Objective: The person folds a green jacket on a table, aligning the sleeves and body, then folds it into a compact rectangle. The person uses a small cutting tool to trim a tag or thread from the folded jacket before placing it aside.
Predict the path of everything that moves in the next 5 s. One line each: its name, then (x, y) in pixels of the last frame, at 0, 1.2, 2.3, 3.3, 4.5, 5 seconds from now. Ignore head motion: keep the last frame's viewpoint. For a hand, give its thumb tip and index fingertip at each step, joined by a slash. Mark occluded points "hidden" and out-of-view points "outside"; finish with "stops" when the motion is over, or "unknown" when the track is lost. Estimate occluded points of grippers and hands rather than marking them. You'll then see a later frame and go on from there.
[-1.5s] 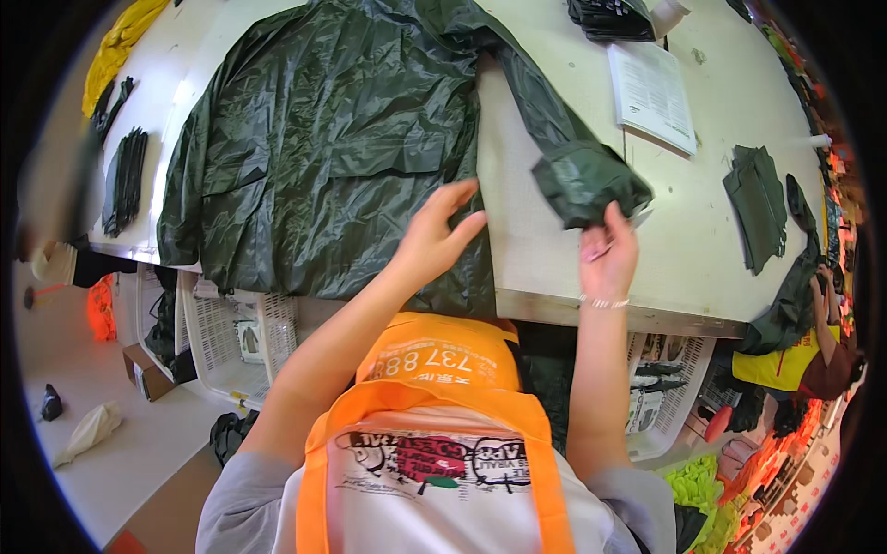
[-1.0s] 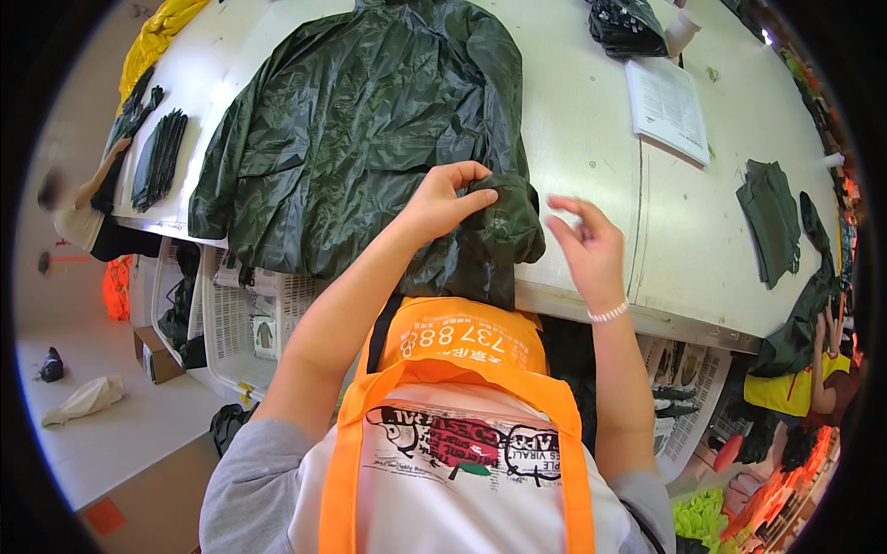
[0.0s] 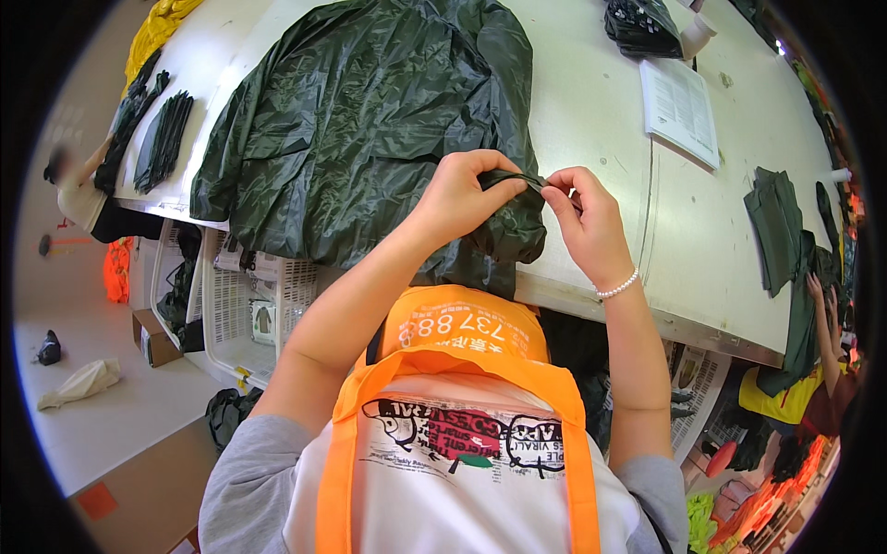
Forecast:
dark green rain jacket: (385, 138) (384, 134) (391, 143) (384, 138) (354, 146) (364, 136)
small pink thread snips: (563, 195) (643, 154) (635, 260) (577, 207) (554, 219) hidden
left hand: (519, 186)/(512, 179) (518, 188)/(511, 182) (513, 173)/(508, 168) (522, 207)/(520, 185) (478, 112)/(471, 105) (526, 167)/(504, 170)
right hand: (544, 192)/(554, 192) (619, 149)/(620, 154) (607, 252)/(606, 240) (558, 208)/(570, 199) (530, 202)/(543, 203) (604, 182)/(622, 198)

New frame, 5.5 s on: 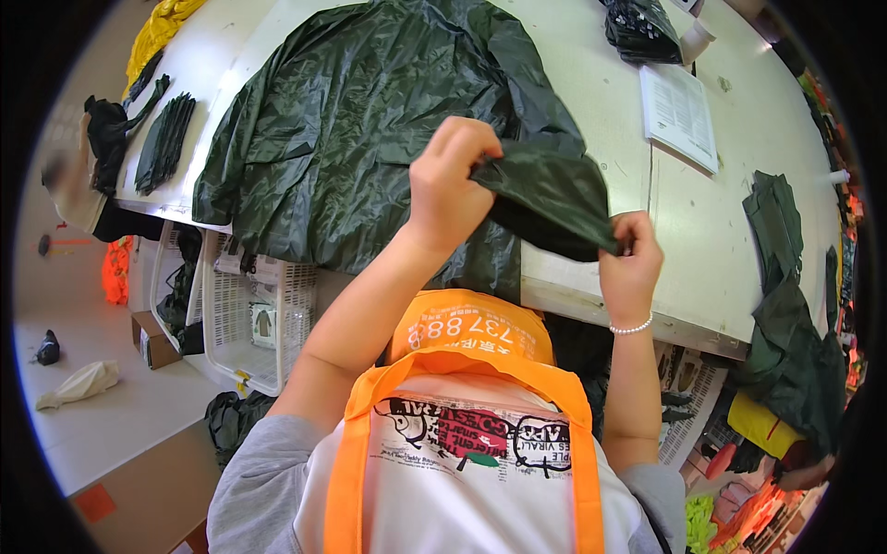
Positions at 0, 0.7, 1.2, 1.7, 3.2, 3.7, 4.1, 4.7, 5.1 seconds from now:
dark green rain jacket: (385, 138) (396, 138) (370, 119) (366, 136) (326, 222) (312, 193) (347, 181) (273, 229) (256, 239)
small pink thread snips: hidden (589, 253) hidden hidden (343, 356) (312, 349) (291, 343) (257, 333) (243, 336)
left hand: (497, 168)/(498, 152) (530, 222)/(523, 212) (529, 292)/(539, 260) (329, 204)/(307, 168) (331, 282)/(334, 284) (301, 262)/(307, 259) (348, 276)/(352, 276) (264, 316)/(270, 308) (255, 323)/(260, 315)
right hand: (601, 231)/(620, 229) (566, 252)/(583, 236) (531, 221)/(524, 201) (453, 238)/(462, 209) (344, 349)/(349, 335) (365, 296)/(371, 303) (383, 292)/(390, 299) (282, 342)/(287, 328) (273, 338)/(276, 326)

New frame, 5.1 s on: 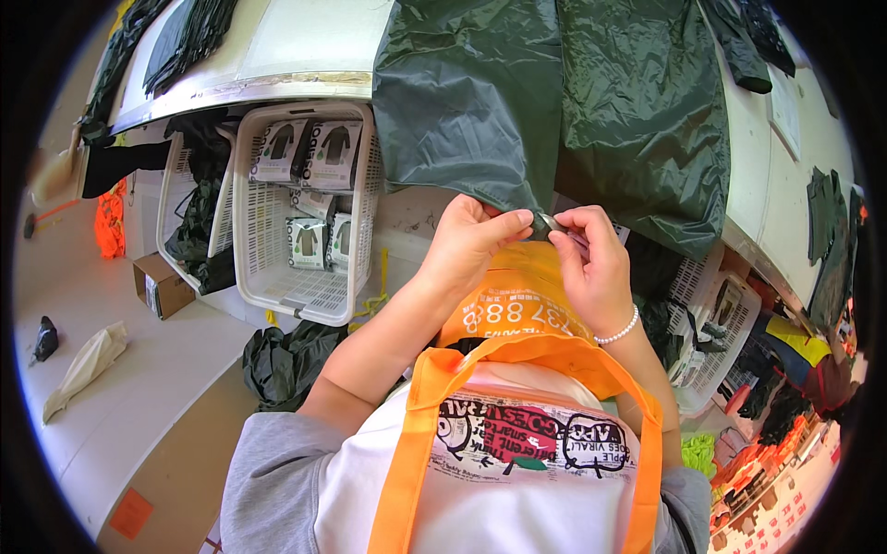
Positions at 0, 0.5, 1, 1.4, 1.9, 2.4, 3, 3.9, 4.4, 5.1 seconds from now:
dark green rain jacket: (554, 90) (560, 81) (575, 69) (577, 68) (570, 21) outside outside (709, 232) outside (462, 10)
small pink thread snips: (565, 234) (581, 178) (569, 182) (584, 179) (758, 254) (784, 190) stops
left hand: (524, 215)/(521, 204) (516, 208)/(508, 184) (522, 155)/(529, 143) (514, 189)/(526, 178) (525, 145)/(519, 133) (563, 151)/(566, 112) (666, 17)/(654, 11) unknown
right hand: (553, 238)/(564, 220) (545, 173)/(542, 159) (538, 174)/(562, 151) (557, 172)/(574, 159) (743, 249)/(751, 248) (773, 189)/(775, 191) (687, 70)/(661, 42) (733, 294)/(734, 287) unknown

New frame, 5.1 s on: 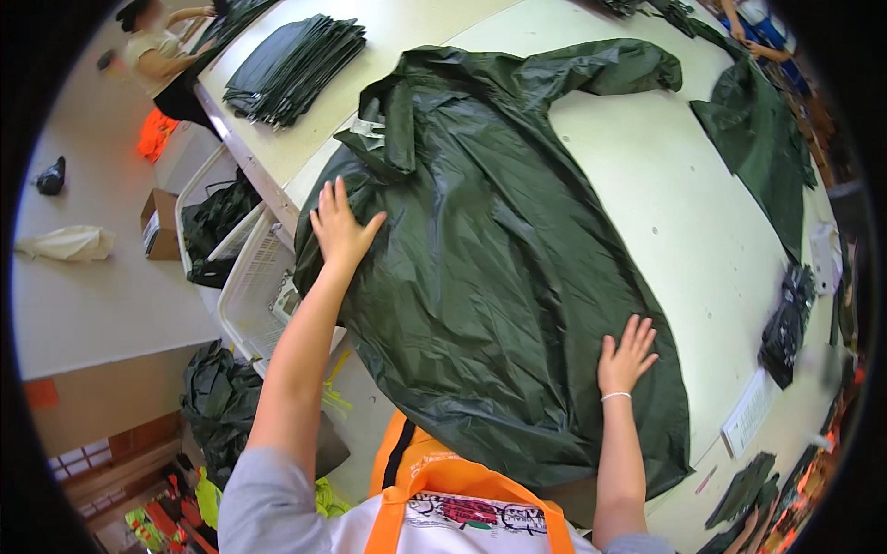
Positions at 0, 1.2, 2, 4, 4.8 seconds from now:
dark green rain jacket: (485, 263) (476, 202) (548, 281) (650, 376) (747, 407)
left hand: (376, 216)/(337, 183) (359, 210)/(330, 177) (337, 240)/(331, 206) (734, 412)/(733, 373) (784, 477)/(791, 441)
right hand: (609, 337)/(637, 315) (591, 342)/(633, 316) (625, 497)/(623, 495) (705, 415)/(702, 415) (825, 363)/(820, 354)

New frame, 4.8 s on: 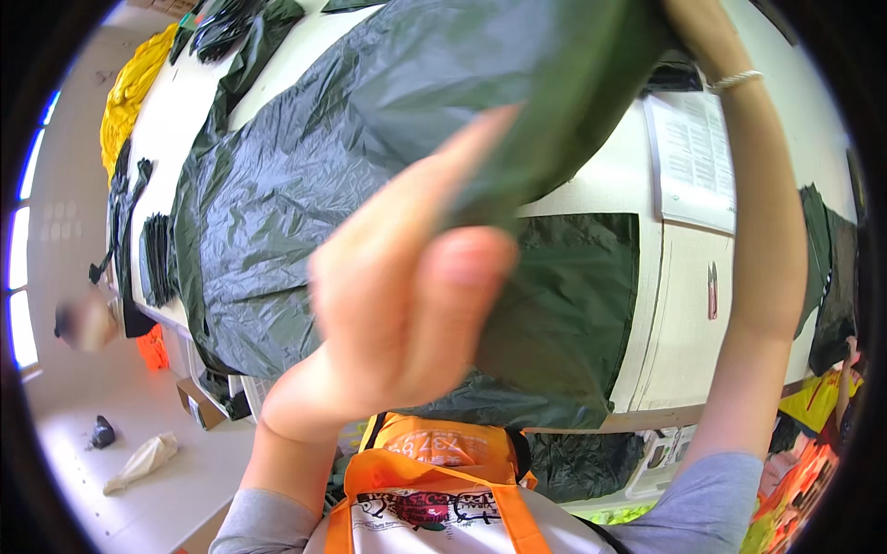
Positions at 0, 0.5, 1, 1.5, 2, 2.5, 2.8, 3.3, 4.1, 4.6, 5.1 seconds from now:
dark green rain jacket: (374, 208) (404, 251) (431, 235) (426, 247) (422, 270) (361, 301) (317, 292) (305, 281) (271, 269) (241, 274) (228, 279)
left hand: (499, 250)/(489, 130) (323, 203)/(300, 180) (334, 205)/(304, 184) (328, 201)/(300, 183) (328, 193)/(306, 175) (281, 247)/(269, 226) (217, 341)/(211, 344) (226, 361)/(239, 361) (149, 293)/(162, 285) (180, 319)/(179, 322) (180, 333)/(183, 323)
right hand: outside (652, 148)/(633, 142) (683, 127)/(658, 137) (643, 276)/(643, 274) (611, 389)/(616, 385) (628, 437)/(633, 434) (598, 433)/(590, 424) (593, 420)/(585, 414) (621, 213)/(620, 226) (358, 311)/(353, 281) (245, 369)/(251, 366)

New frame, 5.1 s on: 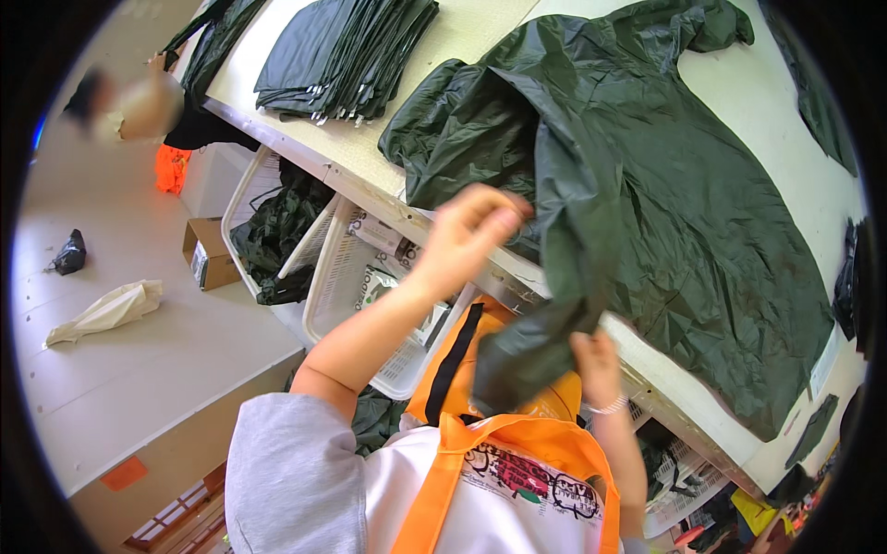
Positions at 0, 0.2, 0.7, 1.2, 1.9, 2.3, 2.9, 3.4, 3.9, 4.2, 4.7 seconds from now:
dark green rain jacket: (638, 208) (620, 205) (655, 222) (681, 239) (698, 226) (709, 248) (677, 302) (661, 301) (621, 267) (621, 269) (609, 258)
left hand: (501, 216)/(501, 196) (430, 203)/(427, 148) (422, 181)/(425, 159) (626, 209)/(638, 163) (597, 70)/(582, 13) (600, 50)/(571, 24) (462, 207)/(458, 195) (494, 242)/(492, 230) (512, 253)/(502, 233) (511, 257)/(501, 235) (530, 279)/(513, 245)
right hand: (579, 341)/(580, 336) (767, 371)/(773, 357) (748, 368)/(773, 363) (758, 367)/(763, 366) (787, 273)/(796, 248) (801, 281)/(805, 271) (736, 426)/(759, 396) (760, 383)/(763, 367) (716, 270)/(715, 287) (721, 277)/(721, 290) (697, 159)/(697, 154)

